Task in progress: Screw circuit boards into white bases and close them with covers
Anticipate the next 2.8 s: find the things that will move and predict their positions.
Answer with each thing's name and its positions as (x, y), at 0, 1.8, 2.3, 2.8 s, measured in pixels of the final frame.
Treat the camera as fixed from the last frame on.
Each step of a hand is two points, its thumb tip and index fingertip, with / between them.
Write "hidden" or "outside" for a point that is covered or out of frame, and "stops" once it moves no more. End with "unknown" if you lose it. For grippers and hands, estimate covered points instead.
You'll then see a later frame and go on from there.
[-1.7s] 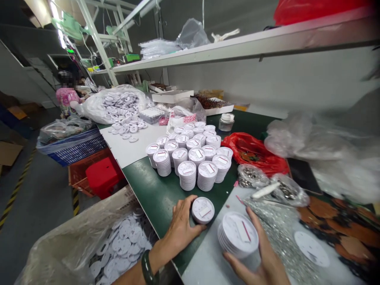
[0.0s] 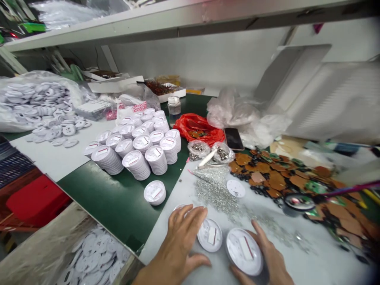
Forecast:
tall stack of white round bases: (244, 251) outside hidden hidden
left hand: (206, 264)/(208, 211) outside/(337, 274) outside/(315, 264) (133, 216)/(131, 195)
right hand: (244, 256)/(255, 221) outside unknown

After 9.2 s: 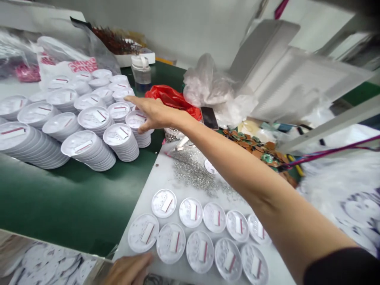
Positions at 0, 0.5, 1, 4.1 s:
white round base: (137, 120) (237, 206) (298, 282) (291, 275)
right hand: (138, 129)/(127, 96) (232, 227)/(235, 172) outside/(303, 255) unknown

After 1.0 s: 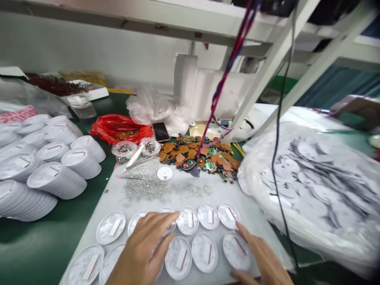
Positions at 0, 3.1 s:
left hand: (170, 233)/(179, 214) (68, 250)/(35, 231)

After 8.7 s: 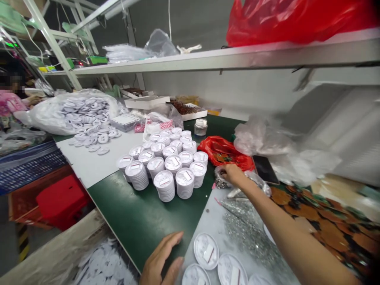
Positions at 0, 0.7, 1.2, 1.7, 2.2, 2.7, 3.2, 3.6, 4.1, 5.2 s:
handful of small metal contacts: hidden (224, 174) (215, 200) (197, 249) (192, 247) hidden hidden hidden hidden hidden
left hand: (179, 257)/(183, 236) (175, 252)/(182, 244) (189, 212)/(202, 209) (192, 229)/(200, 229) (192, 221)/(199, 227) (201, 238)/(201, 248) (205, 242)/(208, 257) (209, 248)/(210, 263) (197, 245)/(206, 260) (194, 232)/(200, 246)
right hand: (216, 170)/(217, 165) (217, 170)/(218, 165) (203, 215)/(195, 218) (206, 241)/(196, 239) (204, 233)/(196, 232) (207, 241)/(200, 238) (214, 243)/(206, 246) (217, 255)/(208, 252) (219, 255)/(210, 248) (220, 243)/(208, 238)

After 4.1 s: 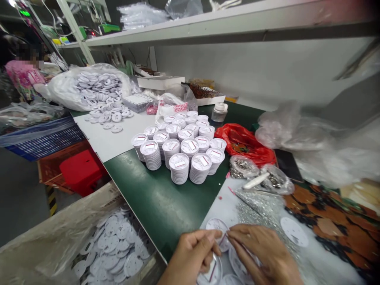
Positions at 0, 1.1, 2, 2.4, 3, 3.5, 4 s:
handful of small metal contacts: hidden hidden hidden hidden (200, 233) (218, 249) hidden
left hand: (215, 229)/(220, 243) (210, 216)/(213, 230) (210, 216)/(215, 224) (211, 216)/(215, 223) (194, 211)/(211, 211) (226, 228)/(231, 234) (235, 240)/(228, 252)
right hand: (236, 242)/(226, 233) (233, 230)/(221, 224) (233, 236)/(218, 226) (239, 230)/(229, 217) (220, 233)/(211, 225) (237, 237)/(229, 234) (241, 251)/(236, 250)

